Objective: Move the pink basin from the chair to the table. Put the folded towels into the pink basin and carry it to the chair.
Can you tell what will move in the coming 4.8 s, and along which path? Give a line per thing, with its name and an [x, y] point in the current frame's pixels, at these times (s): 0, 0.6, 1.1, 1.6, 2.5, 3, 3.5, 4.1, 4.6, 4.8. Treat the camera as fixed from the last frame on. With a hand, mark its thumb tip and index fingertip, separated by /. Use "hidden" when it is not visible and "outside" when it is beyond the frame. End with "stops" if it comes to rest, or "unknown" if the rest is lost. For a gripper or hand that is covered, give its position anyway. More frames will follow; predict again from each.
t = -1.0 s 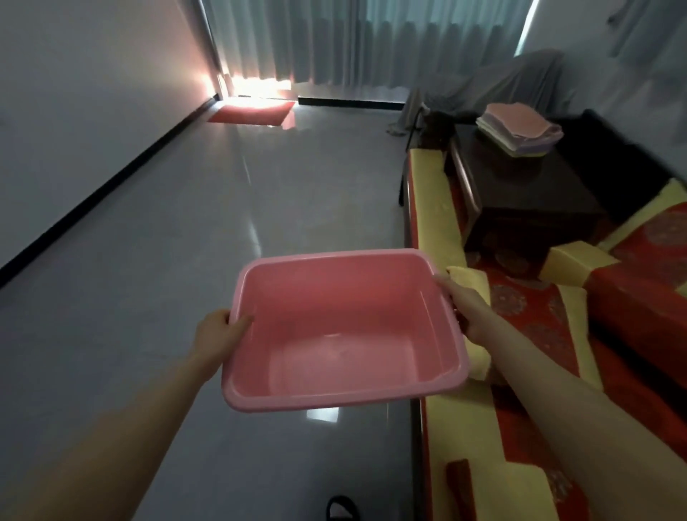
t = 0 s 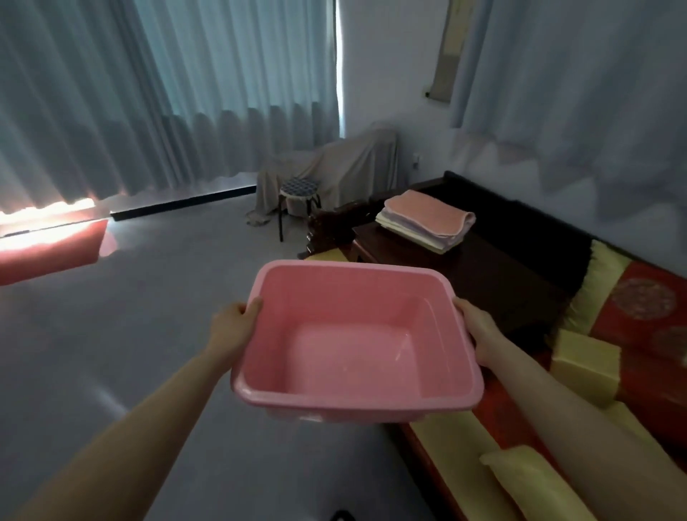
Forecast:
pink plastic basin: [356, 341] [451, 269] [478, 278] [483, 269] [477, 268] stops
stack of folded towels: [426, 220] [426, 220] [426, 220] [426, 220] [419, 222] [414, 213] [409, 209] [445, 164] [488, 194] [488, 227]
left hand: [258, 295]/[254, 326] [404, 211]/[391, 219] [449, 219]/[433, 224] [444, 196]/[432, 209] [408, 199]/[395, 217] [402, 197]/[397, 202] [397, 191]/[397, 197] [429, 146]/[431, 152] [467, 171]/[466, 179] [474, 201]/[472, 210]
right hand: [452, 299]/[445, 313] [535, 257]/[521, 273] [556, 272]/[546, 292] [554, 242]/[559, 252] [443, 217]/[462, 233] [431, 202]/[437, 225] [427, 199]/[432, 218] [469, 156]/[478, 172] [526, 198]/[525, 204] [517, 227]/[527, 235]

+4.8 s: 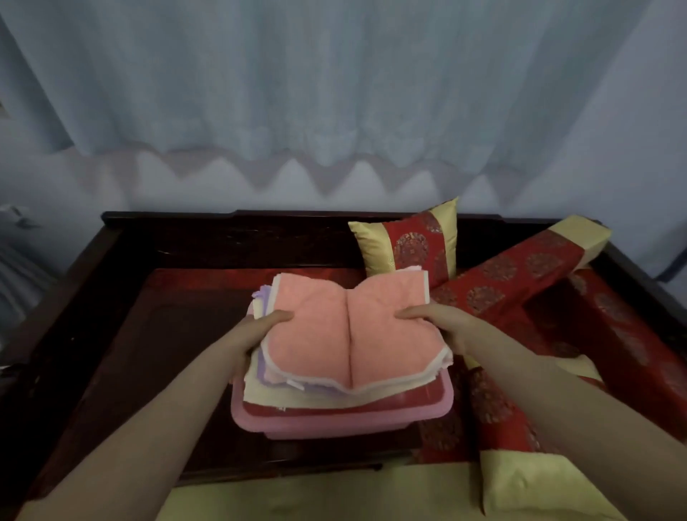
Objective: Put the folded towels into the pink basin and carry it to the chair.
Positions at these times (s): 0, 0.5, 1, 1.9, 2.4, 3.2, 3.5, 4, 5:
pink plastic basin: [343, 392] [343, 392] [343, 392] [343, 392] [341, 361] outside outside outside outside
stack of folded towels: [349, 335] [340, 366] [341, 371] [343, 370] [340, 368] outside outside outside outside
left hand: [297, 312]/[291, 317] [300, 353]/[285, 349] [281, 359]/[283, 332] [258, 355]/[258, 327] [254, 349]/[246, 348] [609, 344]/[591, 342] outside outside outside
right hand: [393, 317]/[396, 311] [368, 356]/[383, 348] [394, 350]/[387, 321] [418, 333]/[440, 309] [416, 334]/[423, 347] outside outside outside outside

